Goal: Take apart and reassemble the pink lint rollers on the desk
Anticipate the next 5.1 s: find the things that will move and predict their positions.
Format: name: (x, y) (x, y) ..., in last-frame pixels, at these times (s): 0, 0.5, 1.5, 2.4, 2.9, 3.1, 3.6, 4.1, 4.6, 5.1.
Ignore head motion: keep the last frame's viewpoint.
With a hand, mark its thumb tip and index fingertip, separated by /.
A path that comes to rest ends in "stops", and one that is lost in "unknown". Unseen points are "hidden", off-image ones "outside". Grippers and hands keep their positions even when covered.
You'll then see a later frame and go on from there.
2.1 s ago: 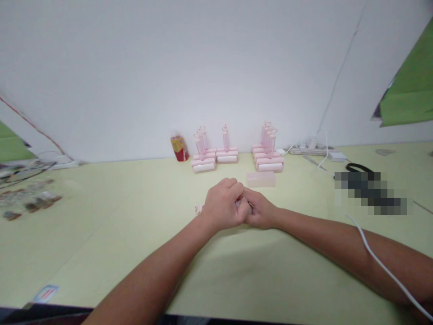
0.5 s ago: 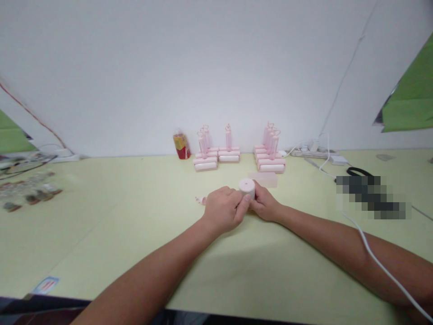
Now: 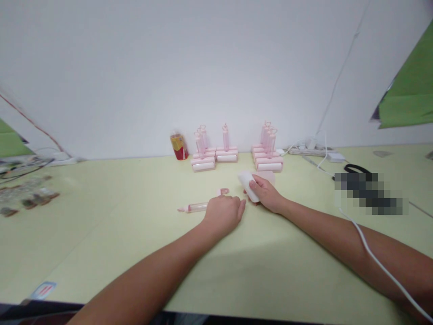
white lint roll: (249, 187) (248, 196) (244, 192) (241, 194) (253, 186) (264, 179) (284, 168) (285, 170) stops
clear pink handle tube: (197, 208) (197, 208) (197, 208) (197, 208) (197, 208) (197, 208) (197, 208) (197, 208) (197, 208) (205, 204)
round pink end cap: hidden hidden hidden (263, 200) (263, 202) (263, 202) (263, 202) (268, 195) stops
round pink end cap: hidden hidden hidden (226, 193) (235, 196) (242, 198) (249, 196) (256, 194) stops
left hand: (245, 202)/(235, 210) (236, 193)/(237, 187) (234, 197)/(228, 188) (234, 199)/(225, 191) (248, 203)/(232, 196) (247, 200)/(239, 197) (253, 209)/(250, 212) (286, 226)/(273, 199) (262, 182)/(260, 170) unknown
right hand: (249, 182)/(246, 186) (248, 188)/(248, 196) (258, 191)/(248, 183) (265, 202)/(258, 195) (268, 185)/(267, 186) (279, 176)/(279, 176) (295, 167)/(295, 165) (292, 168)/(291, 164) (283, 177)/(289, 160) (284, 178)/(290, 159)

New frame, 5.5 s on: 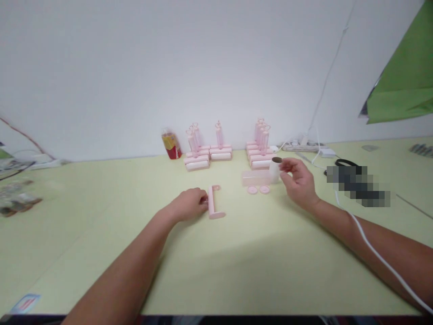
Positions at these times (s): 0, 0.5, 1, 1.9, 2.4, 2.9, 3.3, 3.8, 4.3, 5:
pink roller head bracket: (211, 202) (251, 211) (255, 215) (253, 204) (256, 183) (254, 187) (254, 187) (257, 186) stops
clear pink handle tube: (204, 200) (239, 210) (238, 215) (234, 202) stops
left hand: (209, 205)/(205, 206) (251, 219)/(245, 208) (252, 224)/(245, 216) (240, 206)/(230, 212) (239, 206)/(229, 211) (240, 206)/(229, 211) (239, 207)/(228, 212) (238, 207)/(231, 208) (238, 208)/(229, 212) (238, 208)/(229, 212)
right hand: (281, 173)/(283, 162) (251, 206)/(242, 203) (254, 214)/(245, 218) (257, 204)/(248, 200) (262, 181)/(261, 180) (259, 185)/(258, 183) (261, 190)/(258, 187) (256, 204)/(255, 203) (254, 206)/(258, 204) (255, 203)/(255, 196)

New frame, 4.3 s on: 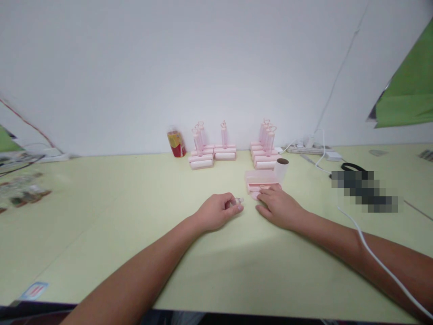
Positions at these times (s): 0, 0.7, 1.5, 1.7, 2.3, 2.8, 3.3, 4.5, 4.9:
clear pink handle tube: (237, 201) (237, 202) (249, 202) (255, 197) (284, 208) (292, 171) stops
pink heart-shaped handle cap: hidden hidden hidden hidden (240, 219) (240, 215) (240, 211) (252, 231) (286, 189)
left hand: (242, 207)/(233, 211) (242, 208)/(233, 211) (247, 211)/(241, 206) (250, 209)/(242, 208) (255, 221)/(248, 234) (244, 208)/(245, 214) (251, 219)/(249, 213) (256, 246)/(258, 238) (256, 237)/(257, 225)
right hand: (258, 206)/(261, 204) (258, 204)/(259, 197) (258, 198)/(262, 201) (263, 198)/(255, 195) (269, 213)/(259, 207) (286, 178)/(290, 183) (283, 183)/(287, 185) (256, 237)/(260, 235) (289, 189)/(297, 192)

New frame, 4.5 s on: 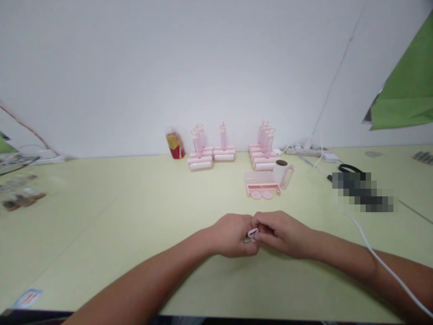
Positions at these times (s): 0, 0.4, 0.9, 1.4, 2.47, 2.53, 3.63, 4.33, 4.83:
pink heart-shaped handle cap: (252, 234) (285, 191) (281, 187) stops
translucent pink roller cover: (224, 157) (224, 157) (224, 157) (224, 157) (224, 157) (227, 156) (257, 210) (241, 192) (234, 185)
pink roller frame with heart handle: (223, 144) (223, 144) (223, 144) (223, 144) (223, 144) (228, 133) (226, 194) (161, 172) (161, 177)
white lint roll: (224, 158) (224, 158) (224, 158) (224, 158) (224, 158) (227, 156) (254, 211) (206, 181) (213, 187)
left hand: (256, 249)/(258, 240) (256, 240)/(256, 228) (254, 237)/(254, 232) (254, 237)/(254, 233) (230, 142)/(222, 137) (230, 143)/(224, 140) (244, 207)/(242, 203) (192, 172)/(193, 174) (199, 176)/(199, 179)
right hand: (256, 239)/(260, 238) (288, 190)/(296, 194) (285, 186)/(288, 188) (283, 189)/(289, 196) (268, 225)/(275, 232) (268, 226)/(274, 231) (256, 220)/(250, 208) (226, 179)/(232, 173) (228, 187)/(232, 176)

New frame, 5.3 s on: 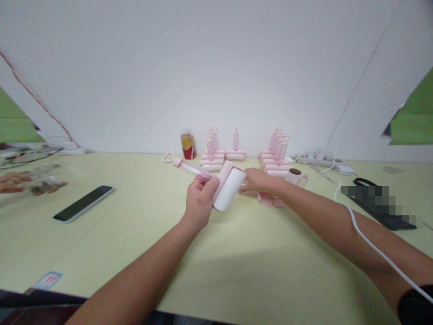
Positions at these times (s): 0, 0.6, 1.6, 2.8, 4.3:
pink roller frame with heart handle: (200, 174) (214, 178) (255, 221) (248, 257) (255, 252)
white lint roll: (229, 190) (241, 195) (259, 233) (253, 220) (254, 213)
left hand: (218, 178)/(216, 181) (231, 185)/(230, 185) (266, 232)/(265, 223) (255, 205)/(241, 210) (244, 203)/(237, 206)
right hand: (240, 192)/(242, 180) (239, 202)/(233, 194) (252, 246)/(249, 229) (253, 223)/(248, 213) (260, 215)/(258, 205)

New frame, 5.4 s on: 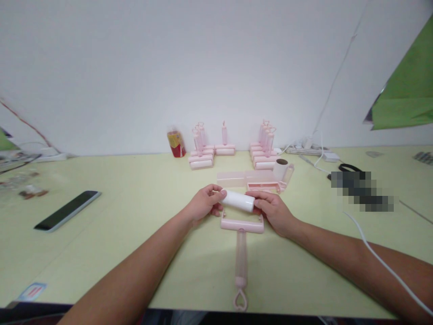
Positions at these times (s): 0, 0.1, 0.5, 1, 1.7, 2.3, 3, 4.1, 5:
white lint roll: (237, 200) (238, 201) (238, 203) (240, 206) (235, 201) (236, 202) (235, 200) (243, 190) (240, 192)
round pink end cap: hidden hidden hidden hidden hidden hidden (254, 200) (263, 191) (259, 192)
left hand: (229, 192)/(224, 193) (229, 192)/(224, 193) (228, 194)/(223, 194) (231, 195)/(225, 198) (227, 191)/(222, 195) (227, 191)/(223, 195) (226, 190)/(221, 195) (231, 204)/(220, 200) (230, 196)/(223, 196)
right hand: (253, 202)/(246, 196) (253, 203)/(246, 196) (253, 206)/(249, 202) (254, 202)/(251, 195) (252, 202)/(248, 196) (252, 204)/(247, 197) (253, 201)/(248, 192) (256, 192)/(256, 184) (254, 195)/(253, 185)

